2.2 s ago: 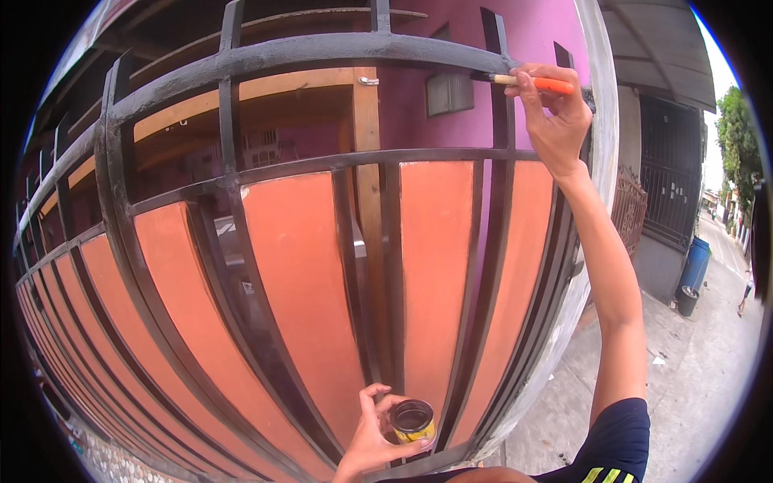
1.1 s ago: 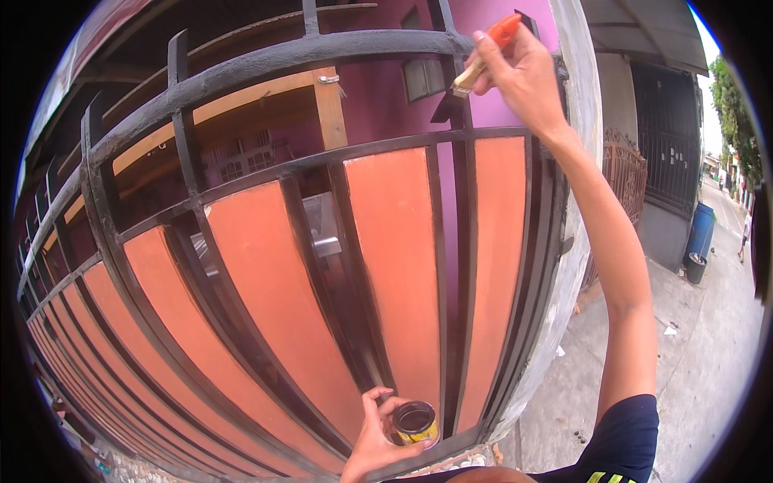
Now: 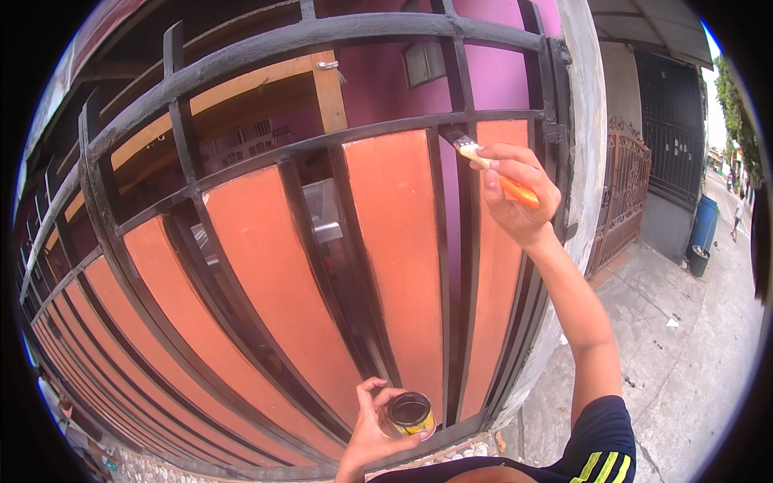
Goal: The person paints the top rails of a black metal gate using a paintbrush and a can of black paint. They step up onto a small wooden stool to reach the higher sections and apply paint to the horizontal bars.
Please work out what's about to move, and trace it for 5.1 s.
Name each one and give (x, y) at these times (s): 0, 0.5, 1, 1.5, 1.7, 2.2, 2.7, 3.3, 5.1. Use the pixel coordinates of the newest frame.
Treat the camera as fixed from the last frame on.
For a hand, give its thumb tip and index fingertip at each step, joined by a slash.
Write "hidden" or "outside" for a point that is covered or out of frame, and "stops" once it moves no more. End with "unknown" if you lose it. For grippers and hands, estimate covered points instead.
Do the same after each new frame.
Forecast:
paintbrush with orange-tipped handle: (486, 163) (482, 154) (480, 151) (477, 57) (458, 60) (466, 61) (473, 27) (491, 35) outside
right hand: (480, 167)/(496, 163) (470, 152)/(486, 146) (473, 148)/(486, 146) (478, 26)/(483, 37) (454, 28)/(461, 36) (461, 27)/(468, 36) (470, 17)/(479, 21) (484, 27)/(489, 27) outside

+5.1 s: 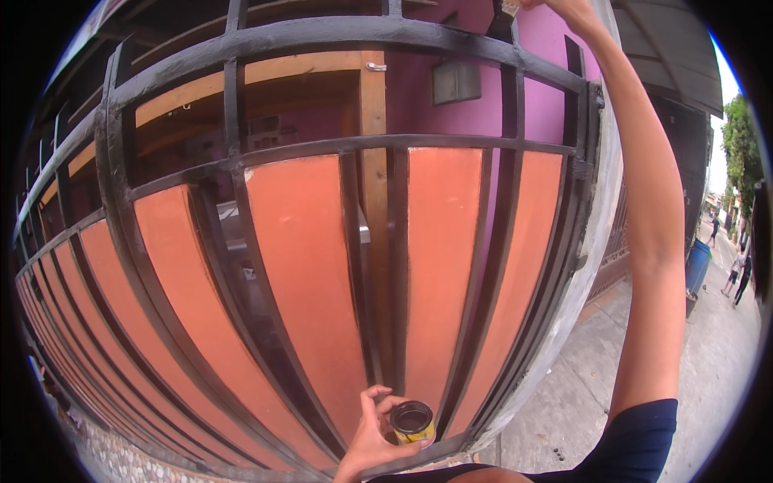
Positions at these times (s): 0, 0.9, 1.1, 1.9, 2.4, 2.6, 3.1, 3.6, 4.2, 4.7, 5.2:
paintbrush with orange-tipped handle: (505, 17) (481, 15) (469, 6) (445, 6) (444, 7) (434, 3) (429, 5) (421, 3) (420, 4) (412, 1) (430, 5)
small yellow can of black paint: (412, 424) (409, 429) (405, 429) (397, 428) (400, 429) (401, 429) (394, 429) (392, 427) (394, 426) (396, 428) (400, 428)
left hand: (428, 442)/(389, 391) (425, 446)/(386, 396) (420, 446)/(381, 397) (413, 446)/(373, 397) unknown

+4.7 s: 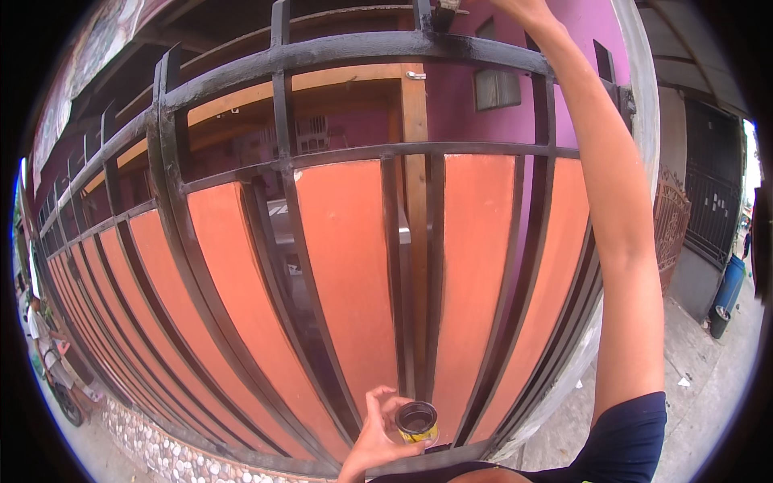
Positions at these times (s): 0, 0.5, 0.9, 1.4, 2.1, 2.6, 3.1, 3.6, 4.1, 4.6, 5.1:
paintbrush with orange-tipped handle: (444, 13) (462, 17) (484, 17) (506, 22) (526, 30) (573, 79) (592, 91) (582, 77) (579, 92) (603, 64) (509, 25)
small yellow can of black paint: (417, 424) (420, 425) (427, 428) (434, 427) (448, 421) (448, 421) (448, 422) (454, 422) (455, 426) (452, 428) (437, 432)
left hand: (429, 441)/(394, 392) (434, 443)/(398, 395) (439, 444)/(405, 396) (448, 442)/(412, 396) (462, 436)/(427, 391) (464, 437)/(427, 391) (462, 438)/(427, 392) (467, 438)/(432, 393) (469, 442)/(433, 397) (466, 443)/(428, 398) (451, 449)/(415, 403)
right hand: outside outside outside outside outside (574, 59)/(574, 61) (586, 81)/(591, 81) (580, 64)/(581, 66) (571, 80)/(578, 80) (620, 55)/(611, 48) outside

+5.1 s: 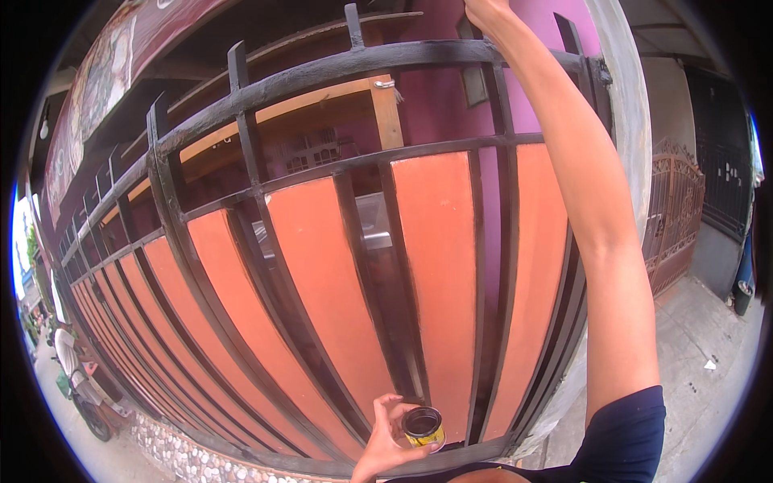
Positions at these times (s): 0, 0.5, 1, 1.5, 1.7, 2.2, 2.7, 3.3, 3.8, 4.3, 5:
paintbrush with orange-tipped handle: (440, 19) (390, 20) outside outside outside hidden hidden hidden hidden outside (387, 6)
small yellow can of black paint: (423, 429) (404, 439) (406, 435) (416, 431) (419, 430) (415, 428) (416, 425) (414, 428) (415, 428) (414, 431) (421, 437)
left hand: (436, 445)/(402, 399) (415, 454)/(378, 410) (418, 448)/(377, 408) (429, 444)/(388, 404) (433, 443)/(392, 405) (429, 442)/(389, 402) (428, 440)/(389, 398) (429, 443)/(389, 403) (428, 443)/(388, 403) (427, 446)/(388, 405) (433, 450)/(394, 412)

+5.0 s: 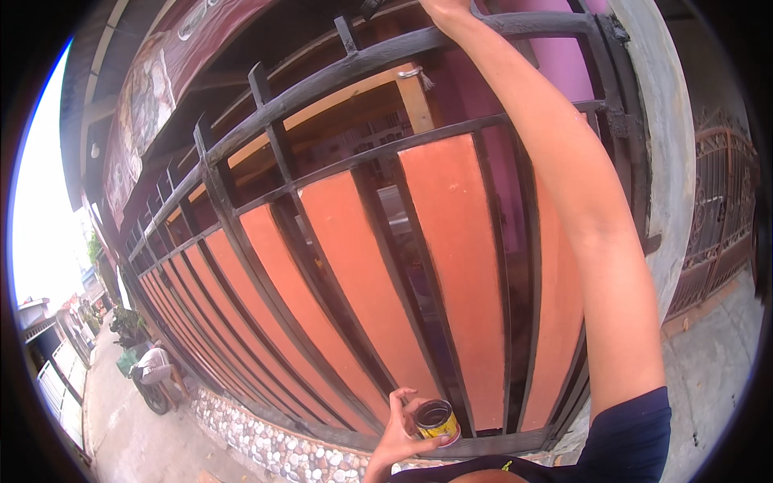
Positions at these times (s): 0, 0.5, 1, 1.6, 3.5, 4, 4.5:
paintbrush with orange-tipped handle: (373, 6) hidden hidden (373, 20) hidden (351, 27) (326, 55)
small yellow can of black paint: (436, 421) (435, 424) (430, 430) (415, 430) (405, 409) (406, 405) (400, 405)
left hand: (444, 436)/(416, 393) (445, 439)/(415, 397) (441, 445)/(408, 405) (429, 442)/(393, 405) (413, 422)/(390, 381) (412, 420)/(394, 378) (407, 419)/(387, 380)
right hand: outside outside outside outside outside outside (304, 21)/(315, 22)

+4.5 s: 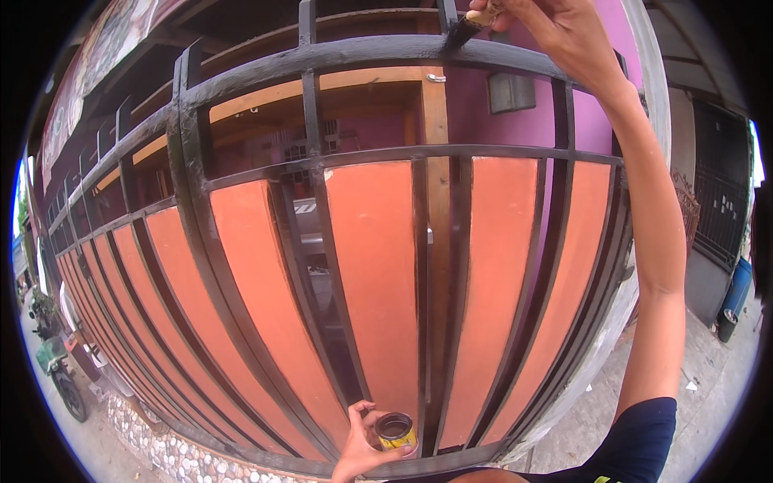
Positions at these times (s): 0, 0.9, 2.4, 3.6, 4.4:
paintbrush with orange-tipped handle: (476, 21) (406, 394) hidden hidden hidden
small yellow can of black paint: (396, 433) (363, 464) hidden hidden hidden
left hand: (410, 448)/(374, 407) (383, 470)/(324, 453) unknown
right hand: outside (448, 338)/(430, 356) outside outside outside

